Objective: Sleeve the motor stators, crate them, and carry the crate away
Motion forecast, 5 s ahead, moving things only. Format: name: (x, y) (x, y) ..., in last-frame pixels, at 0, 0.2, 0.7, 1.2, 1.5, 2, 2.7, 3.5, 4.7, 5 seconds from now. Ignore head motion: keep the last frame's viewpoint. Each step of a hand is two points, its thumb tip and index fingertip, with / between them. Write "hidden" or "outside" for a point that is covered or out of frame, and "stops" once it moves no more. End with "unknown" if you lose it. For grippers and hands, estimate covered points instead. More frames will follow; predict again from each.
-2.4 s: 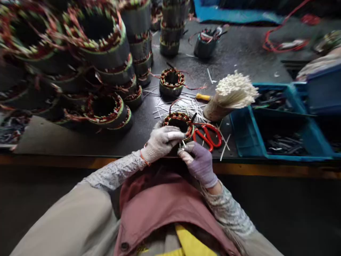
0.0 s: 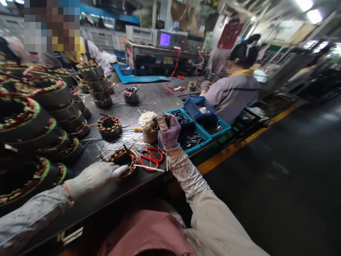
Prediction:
copper-wound motor stator: (123, 163) (128, 161) (130, 161) (131, 160) (132, 159) (131, 161) (133, 160) (129, 158) (127, 158) (125, 158)
white cable tie: (149, 168) (153, 159) (157, 150) (158, 152) (158, 152) (158, 154) (159, 154) (157, 153) (148, 149) (149, 159)
white cable tie: hidden hidden (143, 172) (143, 185) (136, 182) (139, 184) (139, 175) (136, 173) (140, 172) hidden
left hand: (114, 172)/(128, 167) (119, 174)/(132, 167) (133, 174)/(136, 162) (135, 174)/(137, 159) (135, 173)/(137, 159) (133, 174)/(137, 161) (134, 172)/(132, 154) (134, 171)/(138, 169) (116, 168)/(127, 168) (123, 168)/(130, 167)
right hand: (161, 115)/(162, 116) (158, 131)/(158, 129) (153, 198)/(147, 198) (158, 209)/(150, 208) (151, 199)/(144, 199) (152, 202)/(148, 201) (140, 179)/(141, 179) (132, 175)/(134, 174) (149, 128)/(150, 127) (150, 122)/(150, 122)

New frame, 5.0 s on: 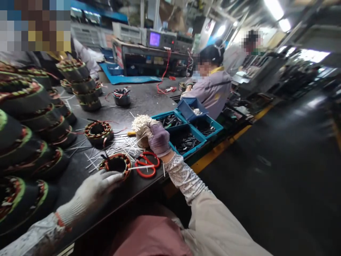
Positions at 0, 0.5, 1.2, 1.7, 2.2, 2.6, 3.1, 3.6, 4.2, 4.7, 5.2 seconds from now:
white cable tie: (142, 167) (135, 164) (148, 156) (148, 157) (147, 158) (150, 158) (149, 158) (147, 159) (149, 158) (147, 158) (147, 159)
white cable tie: hidden hidden (135, 188) (131, 197) (124, 188) (126, 188) hidden hidden (124, 188) (124, 187) (126, 182)
left hand: (114, 181)/(122, 177) (110, 181)/(119, 172) (121, 186)/(125, 170) (121, 185)/(123, 169) (118, 182)/(117, 167) (124, 181)/(127, 178) unknown
right hand: (141, 128)/(141, 127) (139, 117)/(139, 115) (153, 208)/(151, 210) (147, 221)/(142, 221) (127, 195)/(124, 193) (125, 189)/(125, 191) unknown

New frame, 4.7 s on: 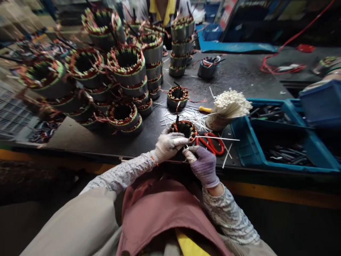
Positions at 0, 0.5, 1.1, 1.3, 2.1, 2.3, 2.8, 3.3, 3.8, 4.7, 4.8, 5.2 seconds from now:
copper-wound motor stator: (183, 134) (182, 134) (183, 133) (183, 135) (176, 123) (174, 123) (174, 126) (173, 127) (172, 129) stops
red-handled scissors: (209, 143) (209, 143) (209, 143) (209, 143) (209, 143) (209, 143) (209, 143) (209, 143) (209, 143) (209, 143) (209, 143) (205, 149)
white cable tie: (217, 138) (217, 138) (217, 142) (214, 150) (189, 100) (189, 100) hidden hidden hidden hidden hidden hidden
white cable tie: (186, 148) (187, 145) (190, 148) (188, 155) (200, 139) (195, 143) (199, 136) (160, 148) (170, 155) (169, 138) hidden hidden
left hand: (185, 144)/(188, 143) (184, 144)/(187, 143) (183, 144)/(184, 140) (180, 145)/(180, 142) (182, 140)/(186, 127) (182, 136)/(182, 134) (177, 136)/(177, 128) (163, 138)/(168, 123) (167, 136)/(166, 134) (170, 136)/(168, 137) (167, 138)/(169, 135) (168, 140)/(168, 137)
right hand: (185, 147)/(185, 149) (184, 145)/(183, 147) (196, 154)/(194, 159) (197, 151)/(199, 164) (217, 138)/(214, 137) (208, 140)/(207, 138) (185, 138)/(185, 127) (191, 133)/(190, 125) (191, 126)/(188, 122) unknown

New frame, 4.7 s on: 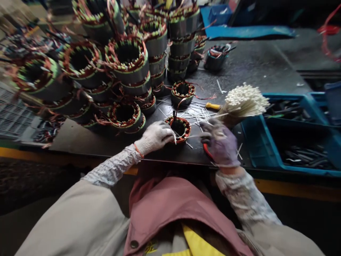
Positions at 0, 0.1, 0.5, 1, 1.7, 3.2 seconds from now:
red-handled scissors: (209, 147) (209, 147) (214, 150) (202, 157) (207, 157) (217, 139)
left hand: (176, 137)/(173, 137) (173, 139)/(175, 135) (174, 141)/(174, 137) (175, 143)/(176, 139) (176, 142)/(175, 139) (168, 142)/(159, 142)

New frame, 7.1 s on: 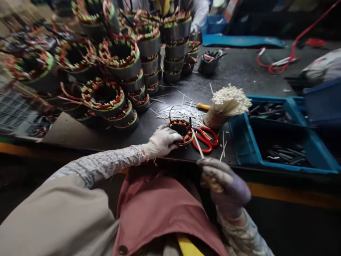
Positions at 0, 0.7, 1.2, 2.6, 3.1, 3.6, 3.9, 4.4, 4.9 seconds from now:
white cable tie: hidden (187, 141) (185, 138) (186, 143) (187, 140) (185, 147) (185, 159) (185, 135) (189, 161)
left hand: (176, 146)/(181, 140) (177, 142)/(179, 125) (180, 141)/(184, 141) (181, 140)/(184, 140) (180, 140)/(183, 140) (181, 152)/(186, 137) (181, 148)/(184, 141) (181, 149)/(183, 143) (167, 144)/(171, 142)

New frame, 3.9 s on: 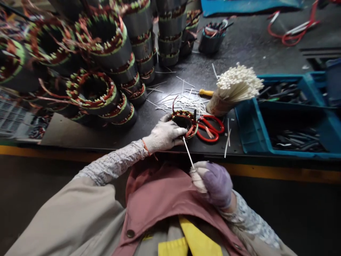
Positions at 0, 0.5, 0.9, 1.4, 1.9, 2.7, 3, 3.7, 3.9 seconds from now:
white cable tie: (189, 153) (189, 128) (193, 154) (201, 150) (217, 142) (222, 128) stops
white cable tie: hidden hidden hidden hidden hidden (216, 135) (190, 151) (186, 145) (186, 141)
left hand: (184, 141)/(187, 133) (184, 142)/(186, 135) (169, 138)/(173, 135) (167, 132)/(174, 132) (170, 137)/(181, 137) (180, 137)/(187, 131) (181, 135)/(187, 122) (185, 134)/(186, 135) (185, 135)/(187, 136)
right hand: (193, 169)/(190, 170) (202, 112)/(203, 127) (183, 143)/(184, 131) (243, 99)/(242, 92) (249, 82)/(248, 83) (229, 163)/(233, 165) (196, 179)/(196, 180) (189, 150)/(188, 150) (186, 140)/(186, 142)

